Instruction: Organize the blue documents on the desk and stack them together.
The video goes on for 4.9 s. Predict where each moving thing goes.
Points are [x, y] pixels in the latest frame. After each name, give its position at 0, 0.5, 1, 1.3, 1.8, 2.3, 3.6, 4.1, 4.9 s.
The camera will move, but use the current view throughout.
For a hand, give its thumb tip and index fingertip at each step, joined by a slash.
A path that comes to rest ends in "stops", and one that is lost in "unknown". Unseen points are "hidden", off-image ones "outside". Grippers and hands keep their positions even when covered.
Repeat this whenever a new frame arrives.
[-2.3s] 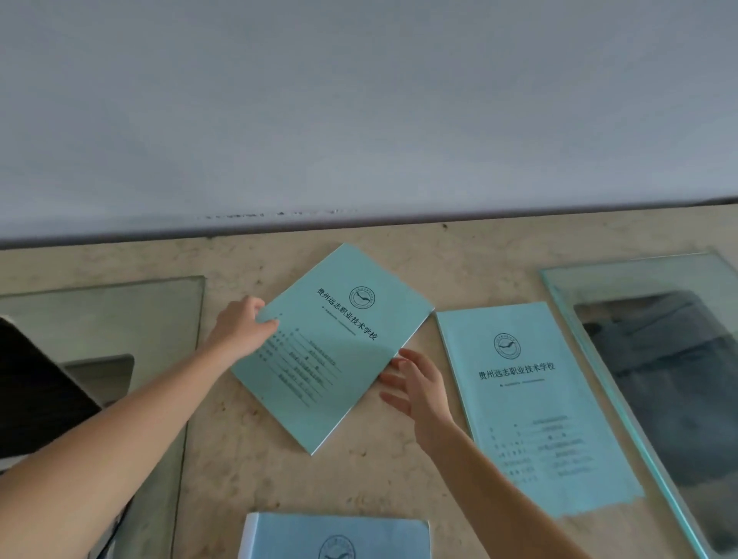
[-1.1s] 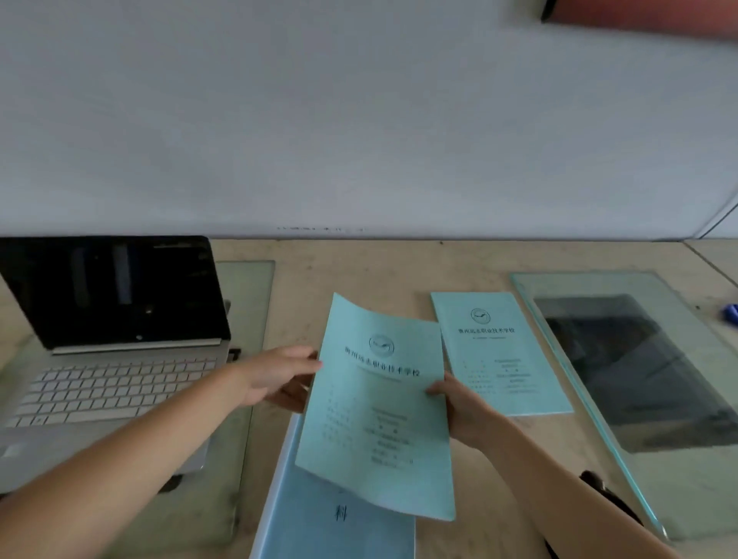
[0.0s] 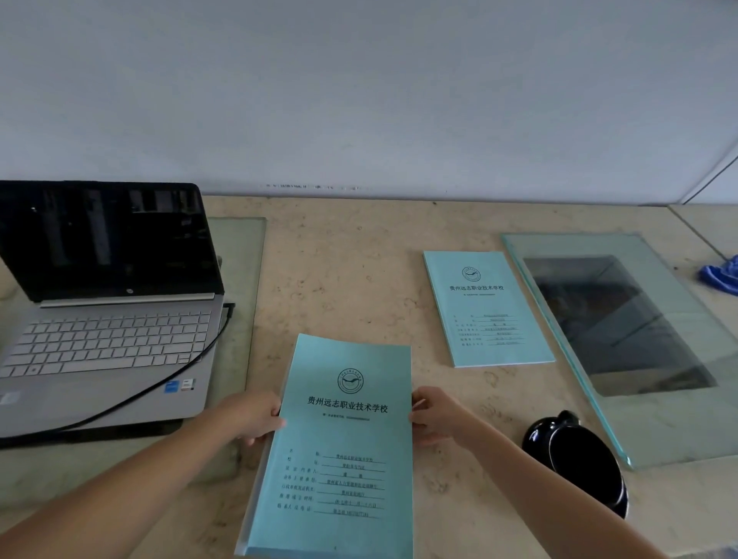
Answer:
light blue booklet: [340, 444] [337, 445] [325, 434] [325, 434] [325, 434] [325, 434] hidden hidden hidden
light blue booklet: [484, 307] [484, 307] [484, 307] [484, 307] [484, 309] [467, 314] [344, 449] stops
left hand: [283, 421]/[269, 431] [281, 414]/[271, 423] [393, 315]/[397, 305] [451, 324]/[435, 289] [467, 290]/[438, 289] [457, 301]/[449, 297] [287, 420]/[277, 431] [290, 412]/[277, 419] [299, 387]/[273, 380]
right hand: [410, 415]/[404, 408] [419, 408]/[415, 404] [485, 349]/[484, 342] [514, 304]/[518, 295] [508, 305]/[512, 294] [493, 312]/[499, 307] [405, 435]/[400, 430] [405, 431]/[407, 425] [406, 435]/[409, 421]

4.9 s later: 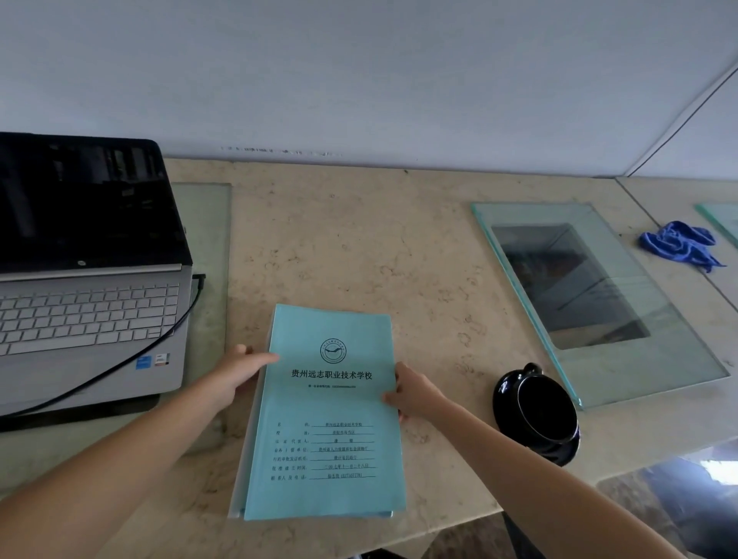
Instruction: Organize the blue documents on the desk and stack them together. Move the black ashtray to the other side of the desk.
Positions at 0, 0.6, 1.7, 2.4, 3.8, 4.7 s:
light blue booklet: [327, 409] [340, 376] [335, 287] [322, 255] [300, 201] [300, 201]
left hand: [282, 356]/[252, 350] [317, 337]/[317, 309] [275, 288]/[286, 257] [274, 257]/[264, 242] [283, 174]/[270, 176] [545, 347]/[520, 324]
right hand: [388, 394]/[390, 382] [390, 356]/[392, 345] [393, 284]/[386, 263] [375, 269]/[361, 249] [351, 180]/[349, 188] [610, 374]/[610, 389]

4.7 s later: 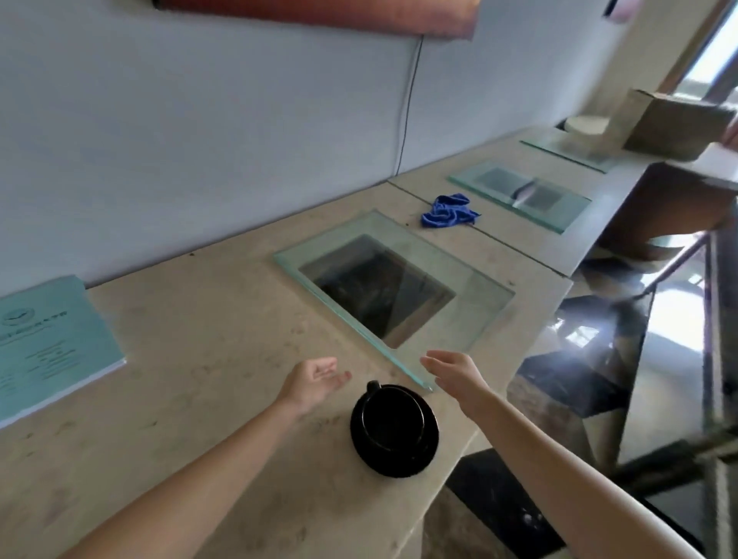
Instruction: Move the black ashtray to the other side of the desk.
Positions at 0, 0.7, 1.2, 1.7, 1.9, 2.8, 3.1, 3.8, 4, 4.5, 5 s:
black cup-shaped ashtray with saucer: [394, 426] [397, 427] [379, 426] [248, 477] outside hidden hidden hidden hidden outside outside
left hand: [354, 374]/[335, 360] [391, 430]/[368, 411] [378, 431]/[352, 411] [229, 493]/[224, 466] outside unknown
right hand: [419, 360]/[431, 369] [414, 422]/[415, 417] [401, 419]/[396, 411] [282, 451]/[280, 434] [157, 536]/[161, 512] unknown

